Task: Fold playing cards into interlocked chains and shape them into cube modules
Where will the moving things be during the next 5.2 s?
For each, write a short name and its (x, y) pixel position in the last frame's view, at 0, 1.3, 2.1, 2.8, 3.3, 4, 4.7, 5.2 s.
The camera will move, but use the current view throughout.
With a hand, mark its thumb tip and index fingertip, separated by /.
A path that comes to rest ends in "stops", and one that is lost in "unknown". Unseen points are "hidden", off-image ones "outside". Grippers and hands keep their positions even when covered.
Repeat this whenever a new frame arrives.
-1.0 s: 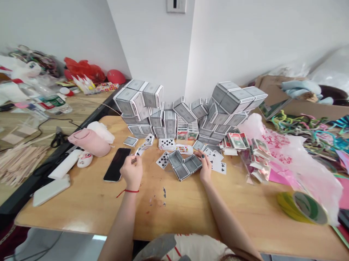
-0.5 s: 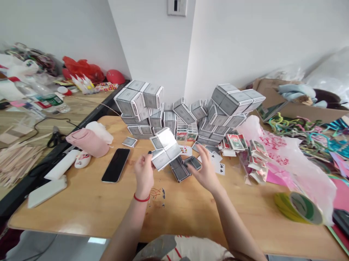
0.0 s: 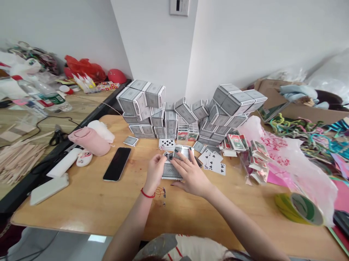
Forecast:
flat panel of interlocked playing cards: (176, 164) (187, 164) (192, 161) (192, 155) (194, 159) (192, 160) stops
open box module of folded playing cards: (185, 161) (181, 171) (190, 174) stops
left hand: (166, 159)/(163, 164) (186, 178)/(184, 158) (182, 163)/(178, 164) (184, 162)/(181, 159) (183, 168)/(182, 163) (179, 169)/(179, 161) (180, 170)/(178, 166) (179, 170)/(176, 170)
right hand: (174, 183)/(170, 163) (186, 171)/(185, 159) (196, 158)/(212, 140) (202, 166)/(205, 163) (201, 171)/(207, 168) (200, 173)/(204, 172) (201, 174)/(205, 171) (201, 175)/(203, 169)

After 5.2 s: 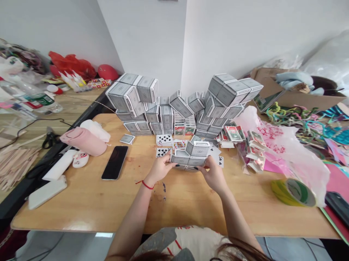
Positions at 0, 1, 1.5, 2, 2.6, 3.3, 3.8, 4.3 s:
open box module of folded playing cards: (188, 167) (187, 167) (187, 166) (187, 165) (187, 166) (187, 165) (183, 155) (181, 156)
left hand: (177, 164)/(175, 165) (174, 165)/(175, 167) (172, 164)/(174, 165) (173, 164)/(175, 163) (173, 164)/(174, 164) (173, 163)/(174, 161) (179, 170)/(176, 155) (180, 170)/(176, 159)
right hand: (199, 168)/(201, 162) (199, 168)/(200, 163) (199, 167)/(201, 169) (200, 168)/(198, 169) (201, 167)/(202, 171) (199, 169)/(200, 172) (199, 167)/(202, 160) unknown

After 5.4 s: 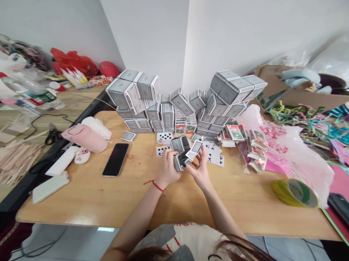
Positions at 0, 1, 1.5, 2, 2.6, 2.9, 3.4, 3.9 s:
left hand: (182, 166)/(179, 155) (184, 167)/(186, 158) (179, 165)/(184, 158) (179, 165)/(183, 158) (181, 168)/(186, 162) stops
right hand: (185, 164)/(203, 146) (188, 164)/(200, 145) (192, 159)/(191, 155) (191, 157)/(189, 155) (192, 159)/(186, 159) (192, 159)/(186, 159) (191, 161)/(186, 161) (191, 160)/(187, 162)

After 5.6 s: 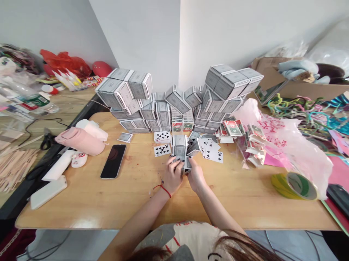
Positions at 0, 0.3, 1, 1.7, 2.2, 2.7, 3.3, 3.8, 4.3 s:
flat panel of interlocked playing cards: (190, 154) (188, 154) (184, 153) (183, 153) (184, 153) (188, 157) (188, 156) stops

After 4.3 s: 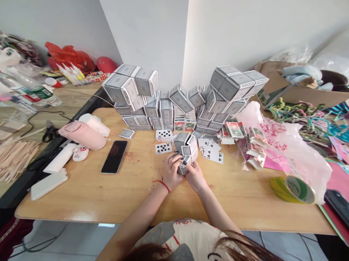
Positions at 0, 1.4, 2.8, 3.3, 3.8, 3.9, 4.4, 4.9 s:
flat panel of interlocked playing cards: (187, 154) (190, 154) (188, 161) (180, 164) stops
open box module of folded playing cards: (182, 150) (185, 150) (180, 161) (174, 169) stops
left hand: (183, 167)/(183, 162) (185, 169)/(189, 162) (178, 160)/(171, 147) (174, 155)/(171, 149) (170, 154)/(167, 150) (170, 153)/(167, 149) (169, 153)/(167, 149) (173, 155)/(171, 149)
right hand: (186, 163)/(187, 155) (192, 161)/(192, 154) (189, 163)/(184, 160) (182, 164)/(185, 145) (185, 160)/(187, 148) (185, 160)/(187, 148) (186, 160)/(188, 149) (184, 160)/(183, 148)

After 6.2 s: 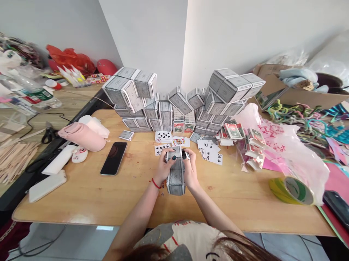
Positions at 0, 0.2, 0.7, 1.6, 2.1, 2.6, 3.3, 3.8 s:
left hand: (175, 158)/(174, 153) (175, 158)/(173, 152) (174, 155)/(173, 151) (178, 155)/(178, 151) (178, 154)/(178, 151) (181, 156)/(181, 152) stops
right hand: (186, 158)/(185, 151) (186, 158)/(185, 152) (185, 160)/(184, 155) (189, 160)/(192, 165) (191, 164)/(194, 167) (187, 165)/(191, 172) stops

